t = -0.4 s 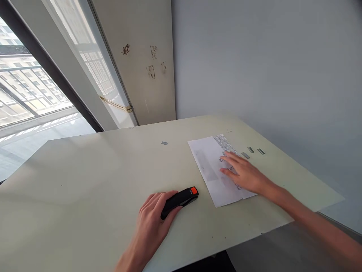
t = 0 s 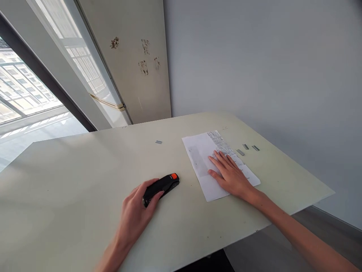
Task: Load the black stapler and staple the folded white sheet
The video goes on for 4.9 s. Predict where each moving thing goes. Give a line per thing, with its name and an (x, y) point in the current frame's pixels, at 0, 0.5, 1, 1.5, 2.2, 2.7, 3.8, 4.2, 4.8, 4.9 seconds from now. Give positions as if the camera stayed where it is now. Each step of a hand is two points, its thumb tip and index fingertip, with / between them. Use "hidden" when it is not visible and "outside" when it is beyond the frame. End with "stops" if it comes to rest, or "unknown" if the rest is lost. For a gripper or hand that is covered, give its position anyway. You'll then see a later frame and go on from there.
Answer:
black stapler with orange button: (161, 188) (160, 183) (160, 173) (160, 174) (160, 174) (159, 174) stops
left hand: (161, 191)/(159, 181) (152, 191)/(149, 186) (151, 179)/(150, 178) (146, 180)/(148, 179) (146, 181)/(148, 181) (145, 181)/(146, 182) stops
right hand: (210, 170)/(209, 157) (186, 183)/(180, 166) (170, 174)/(167, 167) (170, 174)/(167, 168) (173, 163)/(168, 169) (173, 165)/(168, 169) (170, 160)/(167, 168) stops

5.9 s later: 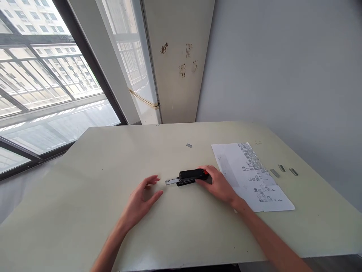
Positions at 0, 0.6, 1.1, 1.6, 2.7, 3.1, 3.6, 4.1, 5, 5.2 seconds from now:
black stapler with orange button: (193, 177) (191, 190) (199, 195) (206, 190) (193, 183) (192, 180) (192, 180) (192, 178) (156, 170) (160, 177)
folded white sheet with writing: (251, 175) (251, 175) (251, 175) (251, 175) (251, 175) (251, 175) (251, 175) (251, 175) (196, 195) (177, 202)
silver staple strip: hidden hidden hidden (172, 185) (181, 202) (185, 210) (235, 193) (288, 175) stops
left hand: (161, 191)/(158, 179) (165, 178)/(175, 175) (172, 177)/(176, 172) (172, 179)/(175, 179) (176, 189)/(177, 182) (180, 197)/(191, 200) (199, 196)/(205, 201) (188, 183)/(181, 164) (155, 172)/(151, 168) (160, 179)/(157, 174)
right hand: (196, 179)/(196, 171) (206, 192)/(195, 192) (211, 200)/(200, 205) (223, 195)/(212, 200) (195, 187)/(199, 180) (195, 214)/(187, 205) (244, 199)/(239, 192) (286, 176)/(289, 172) (196, 222)/(196, 198) (193, 212)/(194, 187)

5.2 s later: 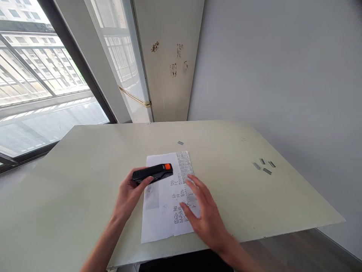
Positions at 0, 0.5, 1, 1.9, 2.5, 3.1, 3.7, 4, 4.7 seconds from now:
black stapler with orange button: (152, 173) (210, 174) (216, 176) stops
silver staple strip: (180, 143) (180, 143) (180, 143) (180, 143) (183, 154) (187, 169) (188, 171) (187, 171) (183, 174)
left hand: (152, 175)/(150, 171) (176, 198)/(174, 173) (176, 192)/(178, 175) (197, 178)/(195, 175) (182, 141)/(181, 142) (191, 169)/(192, 169) (190, 169)/(193, 169) (189, 171)/(190, 170) (185, 172)/(186, 173)
right hand: (184, 204)/(185, 181) (212, 178)/(211, 170) (229, 170)/(220, 168) (222, 177)/(218, 172) stops

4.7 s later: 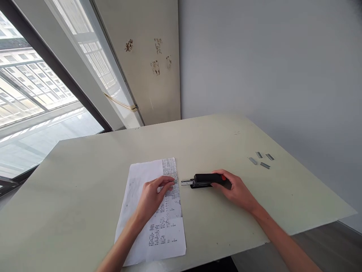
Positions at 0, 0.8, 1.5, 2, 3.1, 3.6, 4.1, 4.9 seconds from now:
black stapler with orange button: (210, 181) (210, 181) (210, 180) (211, 180) (210, 182) (209, 182) (210, 185) (209, 201)
folded white sheet with writing: (152, 208) (152, 208) (152, 208) (152, 208) (152, 208) (152, 208) (152, 208) (156, 225)
silver staple strip: (172, 182) (165, 187) (170, 183) (183, 182) (188, 187) hidden hidden hidden
left hand: (172, 181)/(174, 182) (166, 188)/(165, 183) (169, 182)/(173, 182) (182, 182)/(187, 180) (186, 188)/(186, 189) (196, 183)/(190, 181) (166, 220)/(167, 200) outside/(174, 247)
right hand: (213, 182)/(211, 176) (213, 183)/(211, 177) (213, 183)/(211, 177) (213, 182)/(212, 176) (213, 184)/(211, 178) (212, 184)/(210, 180) (212, 187)/(210, 181) (208, 206)/(207, 196)

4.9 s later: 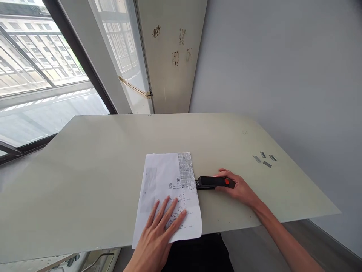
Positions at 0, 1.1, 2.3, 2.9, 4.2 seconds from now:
black stapler with orange button: (215, 183) (204, 184) (205, 185) (204, 185) (208, 184)
folded white sheet with writing: (168, 196) (176, 192) (180, 190) (181, 191) (163, 193)
left hand: (160, 232)/(186, 212) (197, 210)/(205, 192) (200, 210)/(206, 193) (201, 210)/(206, 192) (179, 206)/(184, 187)
right hand: (215, 186)/(213, 180) (193, 163)/(192, 159) (194, 165)/(192, 160) (195, 166)/(192, 161) (211, 182)/(205, 174)

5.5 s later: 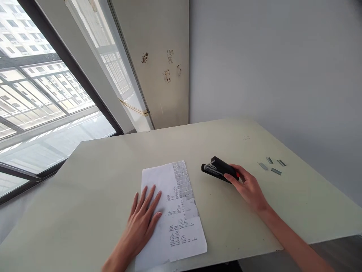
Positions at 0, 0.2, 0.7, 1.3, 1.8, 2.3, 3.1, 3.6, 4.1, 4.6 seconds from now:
black stapler with orange button: (221, 170) (229, 176) (238, 169) (177, 169) (176, 170) (176, 170) (176, 172) (165, 184) (168, 182) (170, 171)
folded white sheet with writing: (168, 212) (197, 196) (233, 188) (243, 189) stops
silver staple strip: hidden hidden hidden hidden hidden hidden (158, 177) (152, 182) (145, 188) hidden
left hand: (159, 213)/(161, 193) (187, 197)/(189, 181) (218, 188)/(219, 174) (147, 167)/(152, 167) (154, 169)/(158, 170) (156, 169)/(159, 171) (139, 167)/(149, 168) (146, 178)/(154, 174) (145, 179)/(148, 178) (142, 175)/(150, 166)
right hand: (226, 174)/(225, 169) (234, 181)/(234, 175) (245, 174)/(243, 168) (179, 170)/(178, 165) (180, 174)/(179, 163) (188, 163)/(182, 162) (185, 167)/(181, 165) (179, 188)/(167, 189) (182, 185)/(170, 185) (171, 175)/(173, 167)

